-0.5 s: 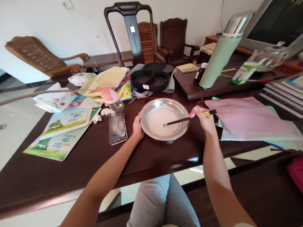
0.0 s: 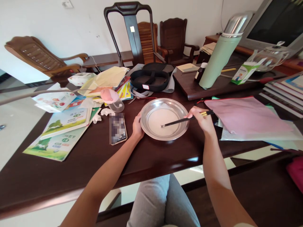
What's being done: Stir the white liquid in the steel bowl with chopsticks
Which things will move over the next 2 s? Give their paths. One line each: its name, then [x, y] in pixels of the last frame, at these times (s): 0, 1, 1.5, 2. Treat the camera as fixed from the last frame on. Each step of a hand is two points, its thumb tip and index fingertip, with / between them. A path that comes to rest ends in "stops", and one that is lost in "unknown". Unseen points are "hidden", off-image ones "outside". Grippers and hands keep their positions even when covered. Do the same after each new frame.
pair of black chopsticks with gold bands: [187, 119] [183, 120] [182, 119] [181, 117]
right hand: [190, 109]/[188, 119] [186, 112]/[184, 120] stops

